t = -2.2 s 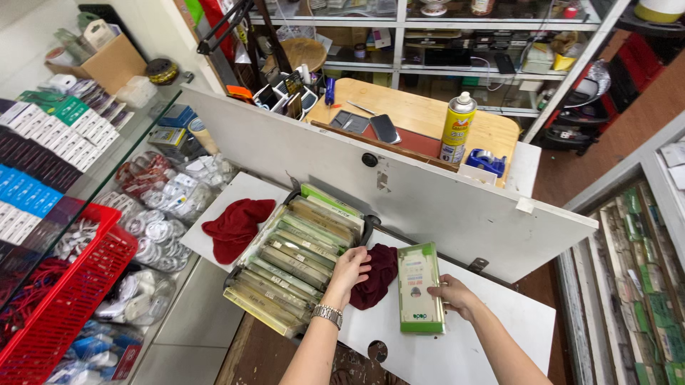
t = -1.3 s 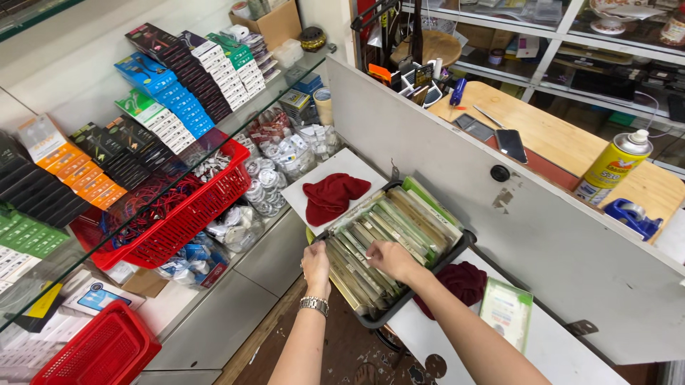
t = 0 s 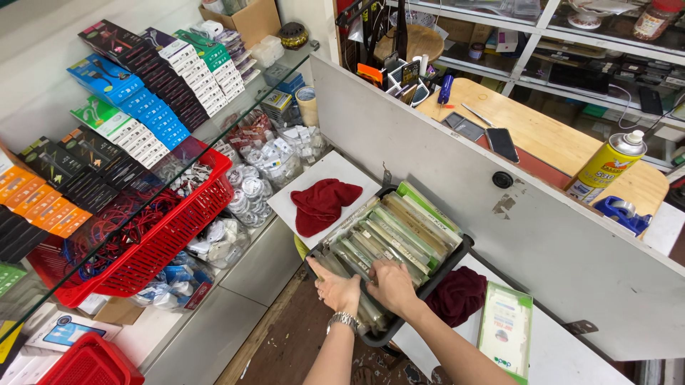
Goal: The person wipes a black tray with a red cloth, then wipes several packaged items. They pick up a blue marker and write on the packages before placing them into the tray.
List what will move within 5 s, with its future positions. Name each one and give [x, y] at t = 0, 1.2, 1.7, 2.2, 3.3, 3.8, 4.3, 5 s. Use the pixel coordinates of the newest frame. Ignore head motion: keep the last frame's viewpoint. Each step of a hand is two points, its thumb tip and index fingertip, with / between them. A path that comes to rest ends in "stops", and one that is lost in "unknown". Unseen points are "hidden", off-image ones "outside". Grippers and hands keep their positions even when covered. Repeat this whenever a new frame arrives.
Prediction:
stack of yellowed clear packages: [351, 287] [531, 326] [532, 340] [525, 317] stops
stack of packages with green dodo pack on top: [383, 250] [383, 250] [383, 250] [371, 278] [373, 271] [373, 272] [411, 254] [614, 368]
left hand: [358, 277]/[302, 258] [513, 296]/[497, 295] [453, 261]/[446, 256] [329, 266]/[323, 271] [334, 250]/[333, 255] [349, 256]/[364, 267] [388, 261]/[378, 246] [612, 351]/[582, 329]
right hand: [369, 286]/[374, 275] [540, 321]/[547, 300] [520, 298]/[554, 269] [387, 287]/[395, 254] [387, 293]/[401, 244] [388, 295]/[392, 238] [429, 275]/[456, 226] outside

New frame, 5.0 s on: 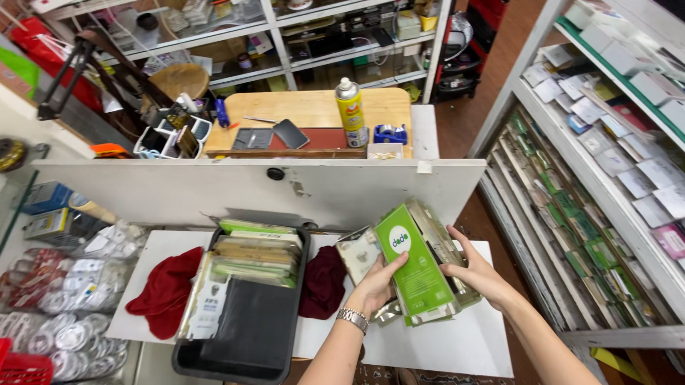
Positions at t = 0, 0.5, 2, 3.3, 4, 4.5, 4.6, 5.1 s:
stack of packages with green dodo pack on top: [420, 262] [405, 264] [428, 262] stops
stack of green and tan packages: [255, 255] [255, 255] [245, 278] [318, 250] [369, 257] [369, 259] [357, 263] [355, 266]
left hand: [406, 254]/[395, 246] [401, 260]/[374, 255] [233, 278]/[238, 293] [289, 260]/[314, 252] [337, 246]/[336, 249] [328, 244]/[324, 253] [312, 246]/[303, 252] [279, 328]/[225, 301]
right hand: [442, 270]/[449, 228] [429, 270]/[426, 255] [249, 260]/[266, 250] [310, 270]/[336, 227] [369, 258]/[391, 237] [364, 259]/[382, 227] [344, 253]/[355, 227] [277, 294]/[283, 281]

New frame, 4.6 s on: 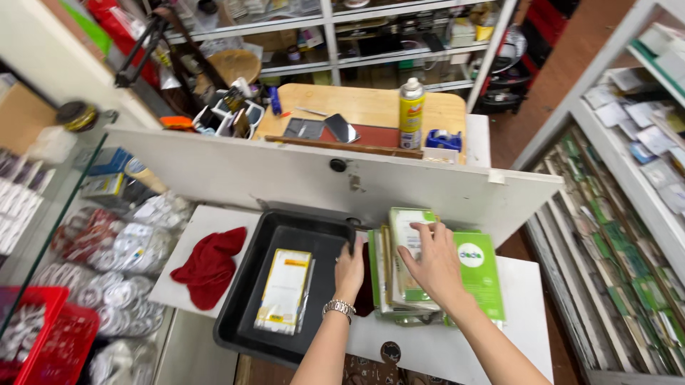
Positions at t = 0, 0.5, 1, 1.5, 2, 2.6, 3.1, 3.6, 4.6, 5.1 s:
yellow-edged white package: [285, 291] [293, 284] [305, 246] [420, 237] [429, 253] [440, 253] stops
white film in clear sleeve: hidden hidden [295, 295] [295, 295] [295, 295] [291, 290] [287, 280] [437, 238] [497, 264] [497, 264]
black plastic tray: [287, 287] [287, 287] [287, 287] [287, 287] [287, 287] [287, 287] [287, 287] [287, 287] [300, 281] [310, 283]
left hand: [359, 239]/[347, 243] [314, 313]/[266, 278] [294, 292]/[277, 222] [386, 243]/[398, 197] [391, 245]/[376, 227] [279, 290]/[262, 289] [283, 282]/[280, 278] [405, 248]/[406, 242] [234, 299]/[224, 293] [245, 288]/[246, 278]
right hand: [400, 250]/[414, 226] [317, 280]/[323, 268] [322, 236]/[316, 214] [442, 236]/[437, 231] [415, 246]/[422, 211] [307, 283]/[307, 287] [307, 278]/[319, 272] [455, 231]/[461, 211] [357, 286]/[361, 254] [364, 293]/[366, 282]

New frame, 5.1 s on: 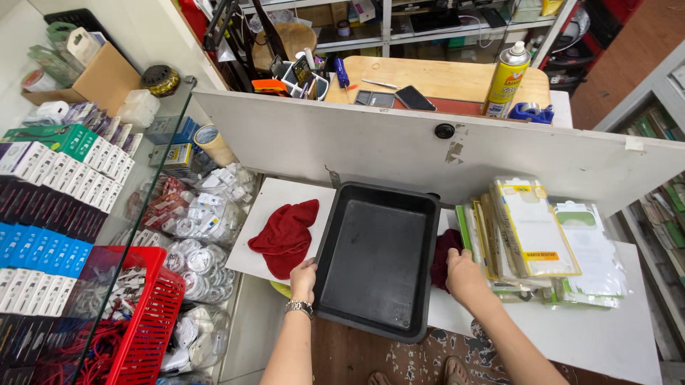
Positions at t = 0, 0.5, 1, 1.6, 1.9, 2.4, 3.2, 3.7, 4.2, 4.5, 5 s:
black plastic tray: [378, 260] [381, 265] [387, 260] [395, 251] [393, 252] [384, 252] [366, 253] [360, 242] [362, 240] [374, 255] [372, 257]
dark maroon cloth: [445, 257] [410, 226] [379, 233] [345, 226] [349, 194] [346, 186] [356, 191] [389, 208] [370, 278] [363, 206] [390, 238]
left hand: [317, 262]/[315, 254] [324, 247]/[321, 242] [328, 236]/[327, 230] [324, 228]/[337, 231] [335, 223]/[337, 226] [340, 223]/[337, 219] [331, 223]/[331, 211] [333, 223]/[329, 199] [327, 223]/[323, 203] [340, 234]/[337, 216] [335, 236]/[334, 218]
right hand: [452, 265]/[452, 255] [422, 201]/[419, 188] [364, 246]/[370, 205] [344, 239]/[339, 214] [359, 194]/[347, 174] [360, 190]/[342, 167] [367, 209]/[354, 188] [378, 208]/[397, 193] [372, 285]/[381, 268] [354, 226]/[358, 200] [389, 235]/[400, 215]

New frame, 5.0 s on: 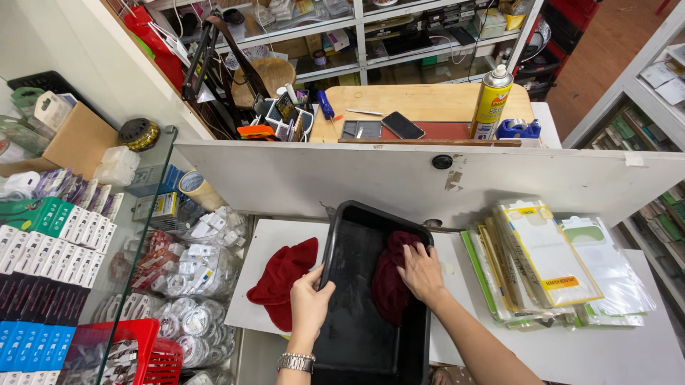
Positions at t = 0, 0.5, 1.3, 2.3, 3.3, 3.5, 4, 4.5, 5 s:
black plastic tray: [375, 297] [377, 295] [375, 293] [380, 295] [387, 297] [382, 305] [376, 295] [354, 316] [357, 310]
dark maroon cloth: [393, 275] [395, 259] [409, 261] [379, 271] [368, 294] [364, 272] [290, 280] [370, 246] [321, 269]
left hand: [333, 282]/[331, 261] [339, 270]/[338, 251] [339, 262]/[336, 246] [344, 258]/[339, 251] [345, 259]/[336, 235] [322, 273]/[309, 248] [297, 304]/[288, 294] [278, 287]/[268, 268] [283, 270]/[279, 251]
right hand: [391, 270]/[401, 248] [395, 239]/[404, 225] [420, 272]/[438, 262] [388, 264]/[395, 247] [370, 280]/[372, 264] [365, 271]/[368, 250] [295, 309]/[278, 281] [367, 246]/[377, 233] [296, 271]/[298, 260]

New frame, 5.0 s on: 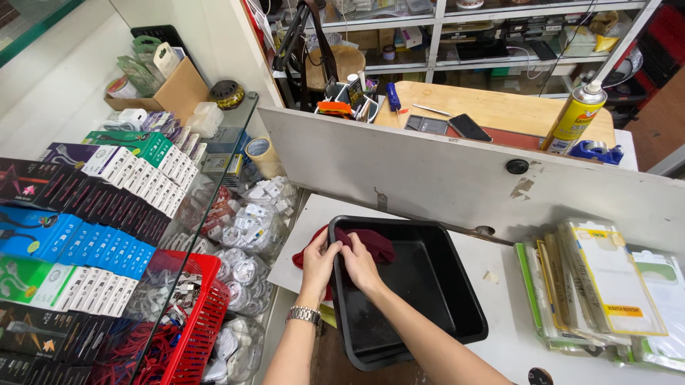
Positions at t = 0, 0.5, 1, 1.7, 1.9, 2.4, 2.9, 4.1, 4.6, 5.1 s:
black plastic tray: [405, 291] [395, 278] [387, 276] [392, 268] [388, 261] [391, 261] [403, 264] [411, 270] [412, 282] [415, 280]
dark maroon cloth: [369, 248] [352, 276] [420, 270] [342, 222] [349, 229] [368, 299] [437, 268] [409, 246] [459, 292] [470, 315]
left hand: [340, 240]/[336, 223] [330, 228]/[324, 217] [328, 225]/[323, 211] [291, 212]/[327, 203] [291, 206]/[327, 197] [329, 211]/[326, 202] [348, 209]/[344, 198] [361, 212]/[355, 198] [358, 215]/[354, 204] [363, 212]/[360, 200]
right hand: [346, 246]/[347, 237] [352, 298]/[353, 282] [415, 287]/[411, 275] [340, 197]/[344, 192] [324, 220]/[330, 214] [359, 346]/[353, 327] [443, 259]/[445, 247] [414, 253]/[422, 230] [439, 305]/[442, 276] [413, 303]/[408, 295]

